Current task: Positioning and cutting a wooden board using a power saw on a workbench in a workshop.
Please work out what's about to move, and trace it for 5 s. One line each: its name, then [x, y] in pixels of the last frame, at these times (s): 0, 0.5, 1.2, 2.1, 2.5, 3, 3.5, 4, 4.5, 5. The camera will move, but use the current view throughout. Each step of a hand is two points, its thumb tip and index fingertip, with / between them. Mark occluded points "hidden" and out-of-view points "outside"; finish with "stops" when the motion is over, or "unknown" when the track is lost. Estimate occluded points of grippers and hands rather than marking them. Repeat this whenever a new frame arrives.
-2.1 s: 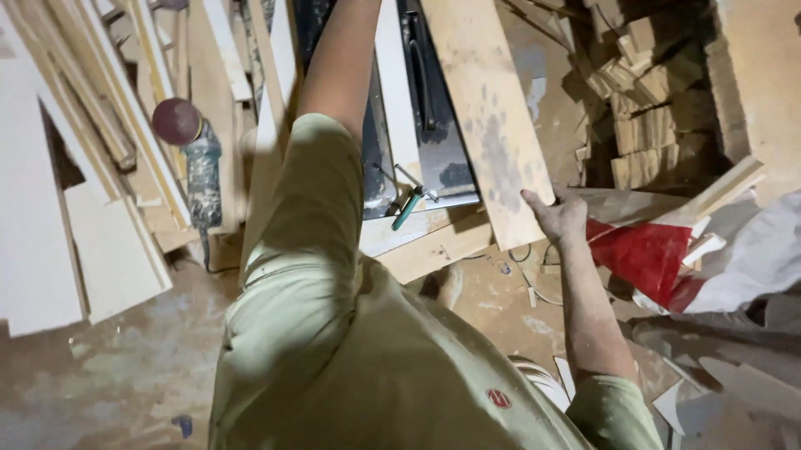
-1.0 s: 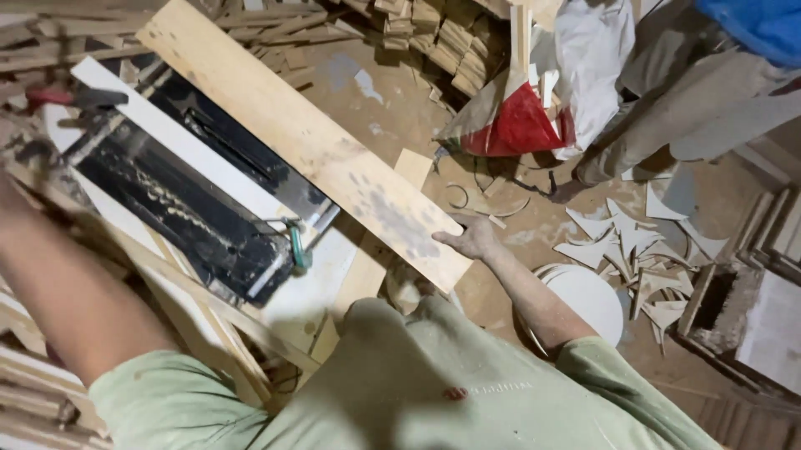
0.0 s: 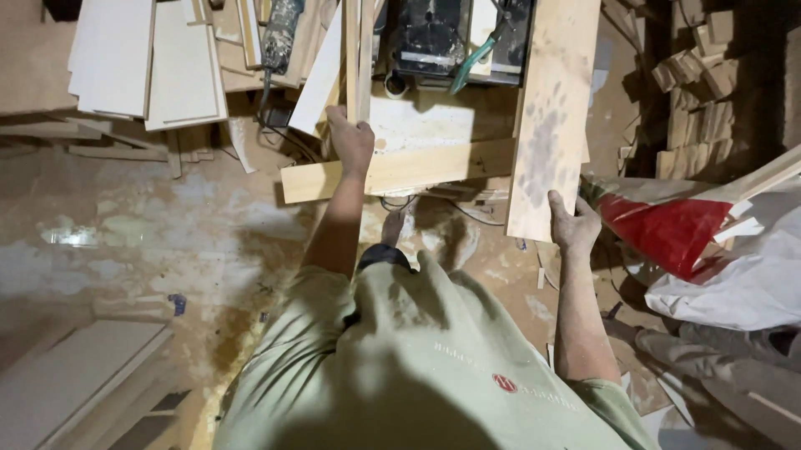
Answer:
wide pale wooden board with gray stains: [557, 100] [550, 95] [549, 96] [544, 170] [539, 208] [517, 212] [518, 190] [520, 174] [522, 157] [522, 148]
long thin wooden strip: [354, 56] [360, 47] [379, 38] [376, 93] stops
left hand: [364, 127]/[345, 109] [368, 111]/[353, 116] [389, 132]/[373, 135] [466, 169]/[452, 171] [540, 146]/[509, 150] [514, 156]/[501, 156] [513, 137]/[496, 142] [511, 119]/[483, 124] [511, 97]/[496, 108] [509, 107]/[485, 122]
right hand: [549, 193]/[563, 195] [540, 200]/[556, 201] [536, 206]/[547, 212] [540, 291]/[553, 293] [529, 379]/[543, 380] [525, 396]/[515, 397] [524, 372]/[526, 398] [522, 350]/[532, 383] [524, 330]/[523, 360] [522, 313]/[519, 336]

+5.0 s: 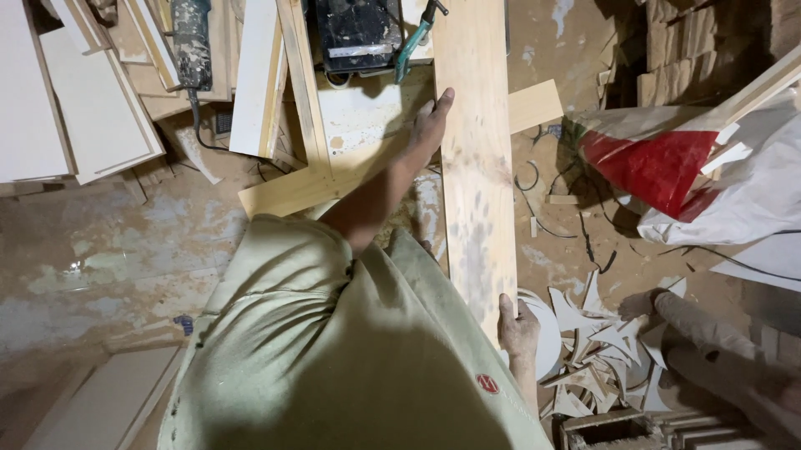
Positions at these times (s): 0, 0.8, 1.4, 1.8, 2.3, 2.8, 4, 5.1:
wide pale wooden board with gray stains: [476, 125] [473, 116] [474, 119] [473, 109] [471, 104] [470, 105] [468, 66] [463, 56]
left hand: [450, 86]/[432, 99] [448, 73]/[437, 87] [447, 73]/[437, 86] [445, 71]/[438, 83] [444, 72]/[441, 84] [450, 101]/[430, 113] [451, 94]/[430, 105] [452, 80]/[431, 100]
right hand: [504, 295]/[504, 316] [503, 268]/[502, 284] [501, 244]/[502, 269] [499, 226]/[510, 260] [499, 208]/[511, 239] [498, 190]/[509, 224] [490, 140]/[494, 165] [489, 96]/[492, 128]

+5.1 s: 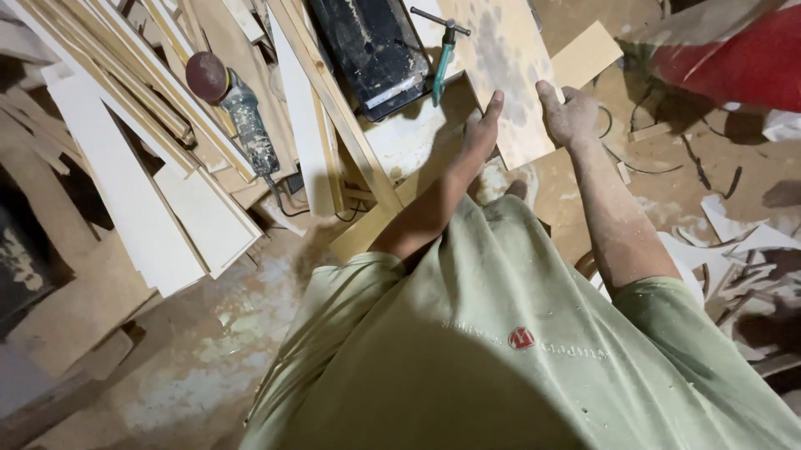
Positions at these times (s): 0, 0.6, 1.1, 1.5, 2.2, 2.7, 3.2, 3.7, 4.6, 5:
wide pale wooden board with gray stains: [501, 56] [493, 35] [491, 13] [488, 3] outside outside outside outside outside outside
left hand: [500, 93]/[481, 111] [490, 67]/[477, 85] [493, 69]/[476, 91] [504, 77]/[481, 103] [495, 60]/[485, 82] [489, 45]/[486, 70] [405, 129]/[405, 132] [375, 51]/[353, 54] [380, 42]/[355, 43] [382, 46]/[354, 46]
right hand: [540, 83]/[553, 110] [530, 59]/[544, 91] [526, 44]/[534, 69] [521, 30]/[531, 50] [525, 12]/outside outside outside outside outside outside

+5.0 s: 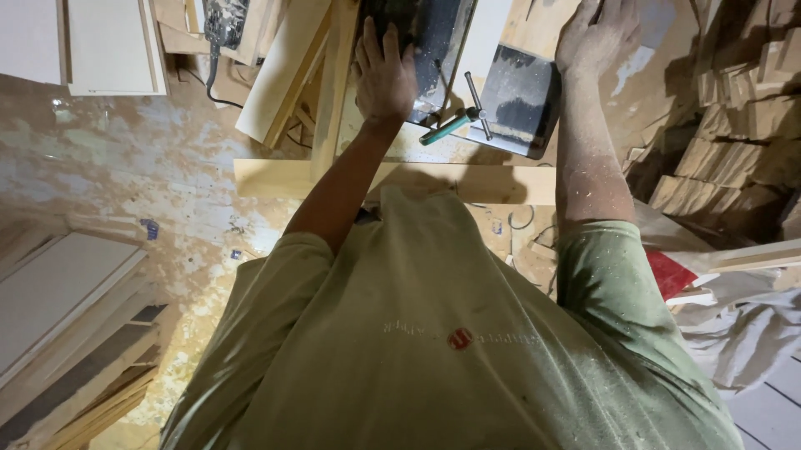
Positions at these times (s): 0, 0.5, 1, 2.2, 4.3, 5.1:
wide pale wooden board with gray stains: [544, 25] [550, 15] outside outside [560, 82] [520, 129]
long thin wooden strip: hidden [521, 4] [521, 4] [521, 4] [332, 3] [350, 34]
left hand: [414, 50]/[390, 24] [413, 51]/[389, 25] [410, 50]/[388, 25] [399, 57]/[376, 39] outside [338, 181]/[329, 181]
right hand: outside outside outside outside [519, 235]/[545, 221] [484, 248]/[508, 237]

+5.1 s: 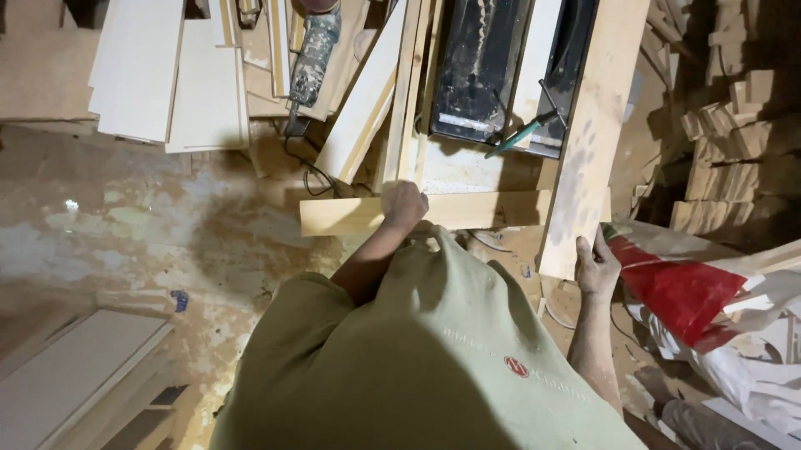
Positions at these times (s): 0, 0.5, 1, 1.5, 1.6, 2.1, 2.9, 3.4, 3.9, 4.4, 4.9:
wide pale wooden board with gray stains: [598, 125] [585, 161] [568, 229] [556, 311] [554, 317] [536, 307] [539, 280] [540, 261] [545, 240] [547, 236] [546, 230]
long thin wooden strip: [418, 87] [414, 109] [400, 139] stops
left hand: [425, 197]/[414, 200] [427, 215]/[418, 223] [501, 251]/[482, 252] [589, 262]/[544, 243] [584, 267]/[555, 250] [548, 264]/[529, 252] [550, 237]/[536, 234] [553, 210]/[538, 212] [556, 187]/[536, 194] [557, 189]/[537, 195] [559, 189]/[540, 199]
right hand: [578, 235]/[598, 223] [565, 257]/[584, 245] [546, 316]/[565, 304] [527, 449]/[537, 427] outside/[520, 445] outside [518, 441]/[504, 447] [522, 417]/[513, 436] [526, 394]/[514, 406] [529, 371]/[521, 394] [530, 350]/[526, 373]

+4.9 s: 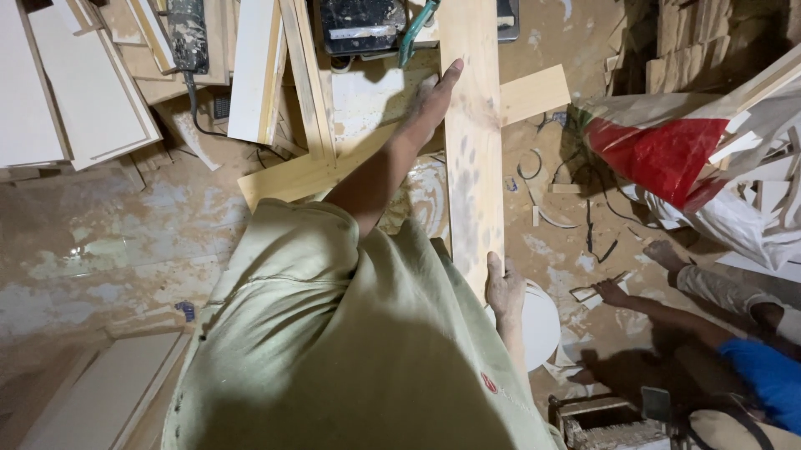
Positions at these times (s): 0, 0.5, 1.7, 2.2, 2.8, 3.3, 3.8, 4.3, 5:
wide pale wooden board with gray stains: [472, 119] [471, 108] [470, 94] [468, 63] [459, 44] [461, 36] [460, 21] [459, 11] [462, 3]
left hand: [458, 60]/[456, 84] [457, 58]/[452, 78] [460, 89]/[442, 103] [478, 135]/[455, 149] [471, 99]/[452, 124] [461, 68]/[446, 100] [461, 50]/[442, 80] [460, 52]/[439, 75] [467, 65]/[453, 89]
right hand: [494, 254]/[497, 278] [493, 230]/[490, 253] [489, 177]/[498, 207] [483, 163]/[484, 181] [477, 135]/[478, 161] [474, 108]/[474, 132] [475, 86]/[477, 112] [473, 63]/[476, 91] [477, 38]/[478, 66]

